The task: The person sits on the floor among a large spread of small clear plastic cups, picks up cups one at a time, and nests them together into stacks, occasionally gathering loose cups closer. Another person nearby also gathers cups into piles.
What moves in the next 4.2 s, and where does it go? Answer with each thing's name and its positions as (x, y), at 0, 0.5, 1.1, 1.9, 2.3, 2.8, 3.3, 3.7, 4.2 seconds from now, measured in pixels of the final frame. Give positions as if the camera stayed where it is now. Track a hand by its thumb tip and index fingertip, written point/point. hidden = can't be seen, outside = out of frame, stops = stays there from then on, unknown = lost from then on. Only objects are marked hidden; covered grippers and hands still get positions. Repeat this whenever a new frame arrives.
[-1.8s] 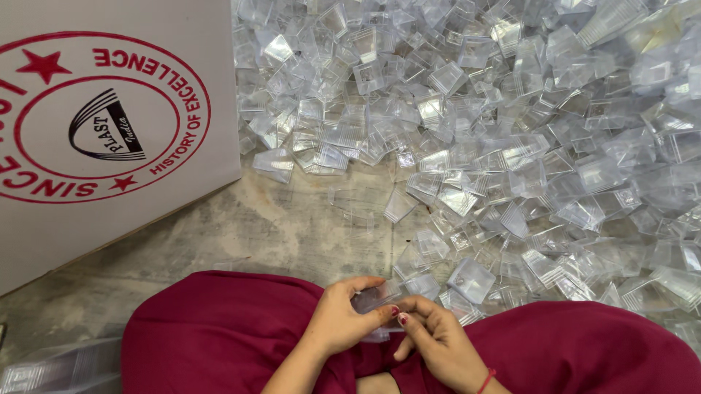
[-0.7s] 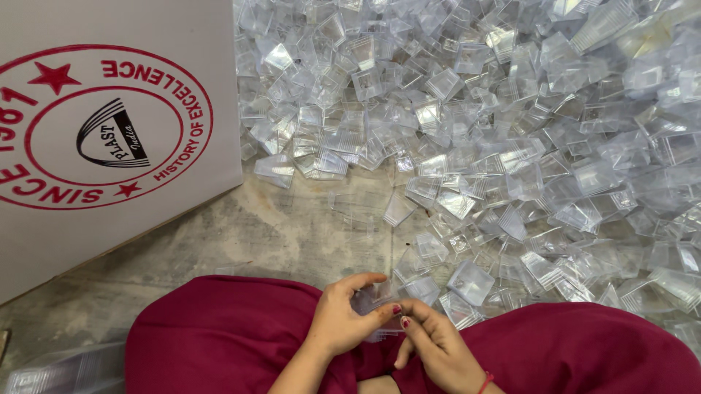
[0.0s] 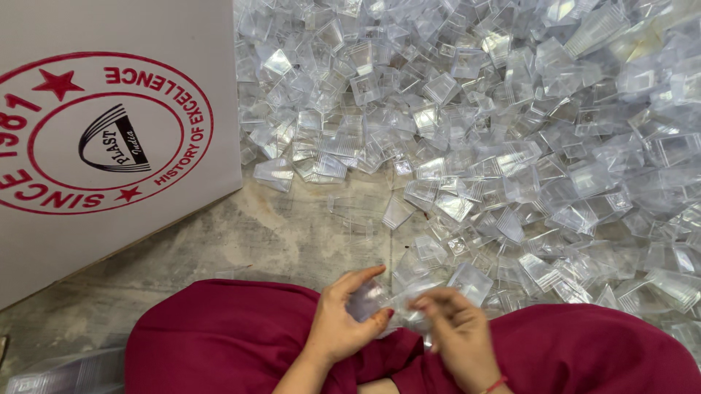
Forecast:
stack of clear plastic cups: (369, 301) (372, 312) (351, 301) (360, 298) (352, 306) (358, 311) (352, 305) (358, 308) (365, 309)
clear plastic cup: (412, 302) (412, 301) (397, 274) (429, 277) (453, 272) (449, 270) (452, 274) (448, 258) (449, 254)
left hand: (388, 315)/(382, 268) (365, 291)/(375, 269) (344, 276)/(351, 260) (376, 305)/(361, 263) (349, 281)/(354, 260) (358, 285)/(362, 267) (347, 278)/(351, 262) (356, 280)/(358, 264) (375, 298)/(369, 270)
right hand: (430, 305)/(424, 300) (433, 304)/(407, 287) (406, 268)/(409, 258) (442, 281)/(443, 274) (488, 259)/(479, 254) (470, 267)/(467, 254) (468, 276)/(467, 260) (474, 258)/(465, 247) (477, 255)/(479, 248)

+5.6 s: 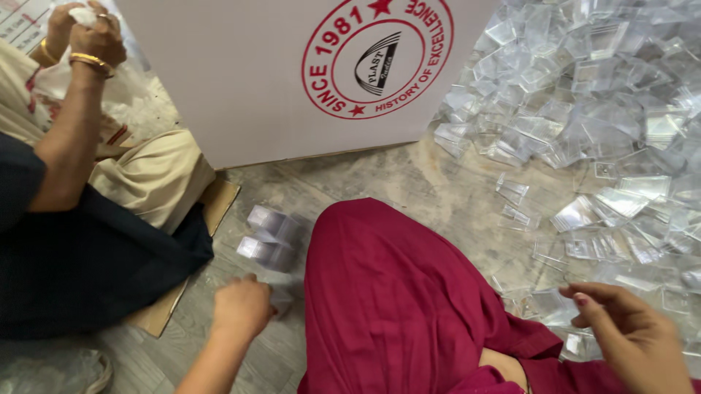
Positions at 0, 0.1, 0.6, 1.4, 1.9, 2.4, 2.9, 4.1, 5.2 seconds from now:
stack of clear plastic cups: (276, 300) (276, 303) hidden hidden hidden hidden hidden hidden (246, 294)
clear plastic cup: (553, 304) (551, 306) (614, 291) (523, 325) (527, 279) (506, 282) (503, 283) (480, 271) (229, 290)
left hand: (273, 305)/(262, 297) (273, 294)/(267, 294) (279, 285)/(282, 272) (515, 299)/(513, 289) (518, 298)/(521, 264) (525, 299)/(521, 266) (523, 298)/(522, 264) (476, 243)/(507, 249) (252, 299)/(199, 252)
right hand: (588, 304)/(577, 292) (582, 307)/(571, 294) (641, 305)/(639, 294) (538, 313)/(533, 303) (565, 292)/(551, 288) (548, 302)/(525, 289) (545, 308)/(530, 297) (585, 291)/(577, 282) (592, 284)/(585, 280)

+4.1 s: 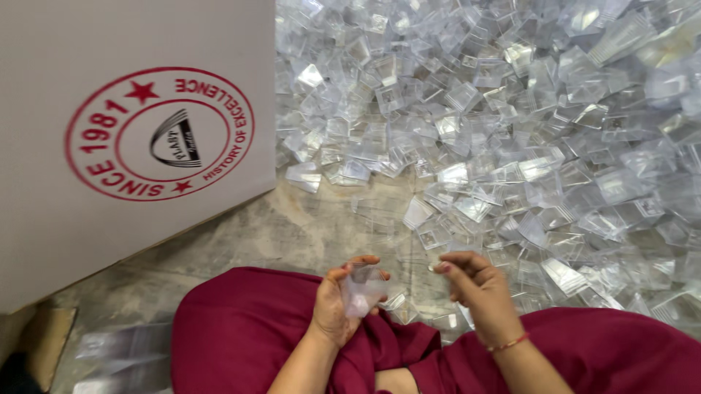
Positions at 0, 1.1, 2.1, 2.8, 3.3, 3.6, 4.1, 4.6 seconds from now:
clear plastic cup: (363, 290) outside hidden hidden hidden hidden hidden hidden
heap of loose clear plastic cups: hidden hidden hidden hidden (382, 80) (375, 84) (387, 111) (409, 181)
left hand: (350, 267)/(378, 260) outside (167, 312)/(168, 285) (326, 177)/(325, 158) (308, 59)/(286, 68) (313, 65)/(289, 72) (360, 79)/(331, 82) (388, 153)/(397, 153)
right hand: (444, 271)/(438, 264) (452, 260)/(447, 257) (428, 285)/(422, 281) (426, 202)/(423, 203) (416, 42)/(425, 33) outside (370, 46)/(384, 62) (408, 119)/(415, 134)

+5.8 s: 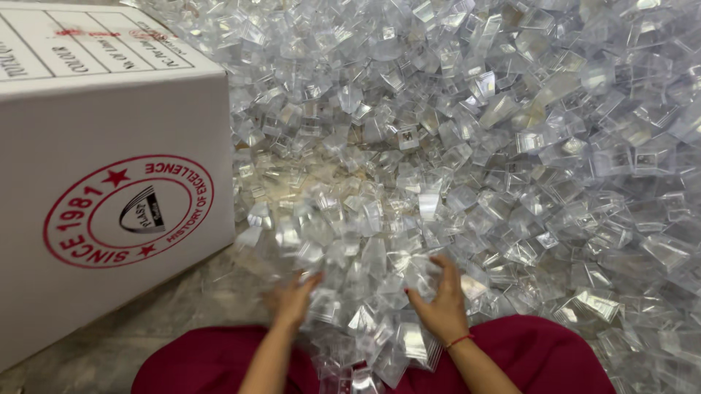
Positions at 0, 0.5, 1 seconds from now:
heap of loose clear plastic cups: (367, 301) (390, 320) (381, 285)
left hand: (333, 258)/(306, 250) (362, 389)/(332, 293) (385, 350)/(346, 286)
right hand: (411, 287)/(435, 256) (458, 334)/(500, 309) (405, 352)/(418, 317)

